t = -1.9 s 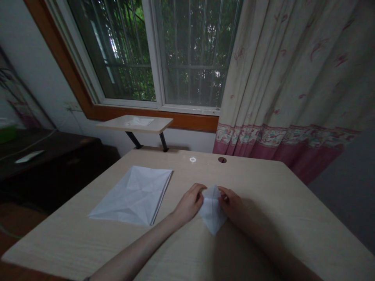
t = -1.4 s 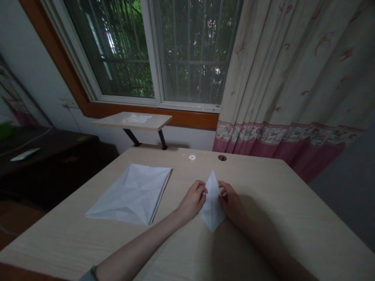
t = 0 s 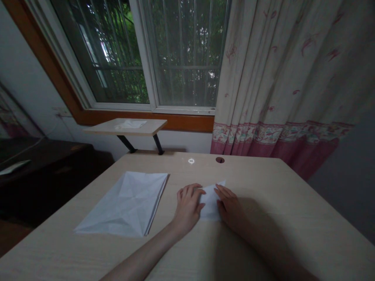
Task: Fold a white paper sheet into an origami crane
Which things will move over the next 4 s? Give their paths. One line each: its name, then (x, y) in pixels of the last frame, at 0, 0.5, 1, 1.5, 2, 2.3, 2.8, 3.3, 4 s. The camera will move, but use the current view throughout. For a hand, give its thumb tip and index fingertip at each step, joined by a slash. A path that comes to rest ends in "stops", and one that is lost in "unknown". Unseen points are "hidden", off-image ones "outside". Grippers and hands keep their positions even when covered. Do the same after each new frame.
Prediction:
left hand: (199, 203)/(206, 195) (194, 207)/(208, 201) (206, 210)/(208, 203) (204, 204)/(207, 205) (207, 205)/(206, 207) (208, 205)/(205, 205) (205, 202)/(205, 202) (198, 202)/(204, 204) (200, 205)/(208, 206)
right hand: (223, 202)/(214, 190) (222, 205)/(213, 197) (222, 206)/(215, 203) (221, 203)/(217, 206) (218, 203)/(214, 206) (217, 204)/(215, 205) (220, 202)/(215, 205) (227, 208)/(214, 205) (225, 209)/(212, 203)

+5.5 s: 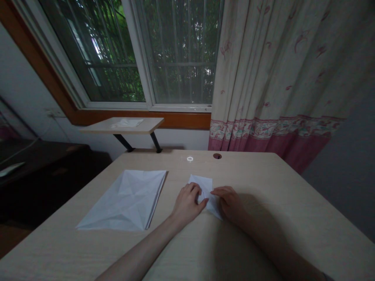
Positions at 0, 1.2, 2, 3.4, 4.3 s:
right hand: (223, 198)/(212, 194) (221, 196)/(212, 195) (219, 196)/(214, 195) (215, 196)/(211, 197) (223, 204)/(213, 196)

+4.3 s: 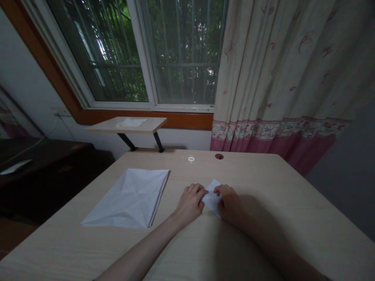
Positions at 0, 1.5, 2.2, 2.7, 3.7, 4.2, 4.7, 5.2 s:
white origami paper being folded: (212, 197) (212, 196) (211, 196) (211, 196) (213, 194) (217, 188) (215, 185) (211, 189)
left hand: (199, 201)/(209, 194) (202, 200)/(209, 198) (200, 202)/(206, 197) (198, 200)/(206, 195) (203, 197)/(208, 197) (202, 190)/(205, 189) (203, 190)/(201, 185) (200, 193)/(203, 189)
right hand: (225, 204)/(215, 196) (223, 204)/(207, 196) (218, 206)/(208, 198) (218, 199)/(209, 198) (220, 197)/(214, 193) (234, 190)/(228, 181) (227, 193)/(225, 182) (222, 195)/(213, 191)

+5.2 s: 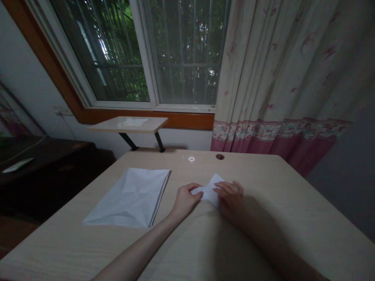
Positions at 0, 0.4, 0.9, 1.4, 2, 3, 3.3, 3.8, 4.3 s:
white origami paper being folded: (212, 190) (210, 190) (212, 191) (211, 193) (210, 199) (206, 196) stops
left hand: (201, 193)/(203, 189) (198, 192)/(201, 185) (202, 198)/(211, 193) (202, 197)/(208, 193) (201, 197)/(208, 189) (197, 190)/(201, 185) (198, 190)/(202, 185) (190, 187)/(198, 183) (194, 187)/(200, 180)
right hand: (223, 195)/(213, 192) (220, 197)/(211, 191) (219, 197)/(210, 191) (219, 196)/(210, 190) (218, 195)/(210, 192) (210, 224)/(207, 200) (209, 221)/(207, 199) (213, 204)/(208, 199) (218, 195)/(210, 189)

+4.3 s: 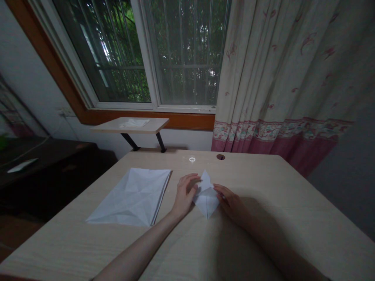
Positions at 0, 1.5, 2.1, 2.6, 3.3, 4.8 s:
left hand: (195, 186)/(201, 180) (208, 202)/(207, 187) (208, 202)/(206, 185) (209, 204)/(206, 185) (208, 203)/(201, 187) (208, 201)/(207, 187)
right hand: (219, 195)/(211, 189) (221, 190)/(219, 188) (222, 194)/(214, 189) (218, 194)/(215, 187) (218, 194)/(215, 190) (219, 195)/(212, 188)

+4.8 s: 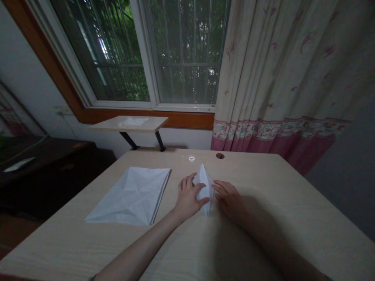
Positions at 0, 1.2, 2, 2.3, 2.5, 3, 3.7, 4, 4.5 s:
left hand: (207, 199)/(206, 186) (193, 183)/(192, 178) (194, 185)/(192, 187) (194, 185)/(193, 184) (194, 186)/(192, 181) (196, 185)/(195, 183) (186, 184)/(191, 181) (191, 186)/(196, 185) (199, 187)/(199, 183)

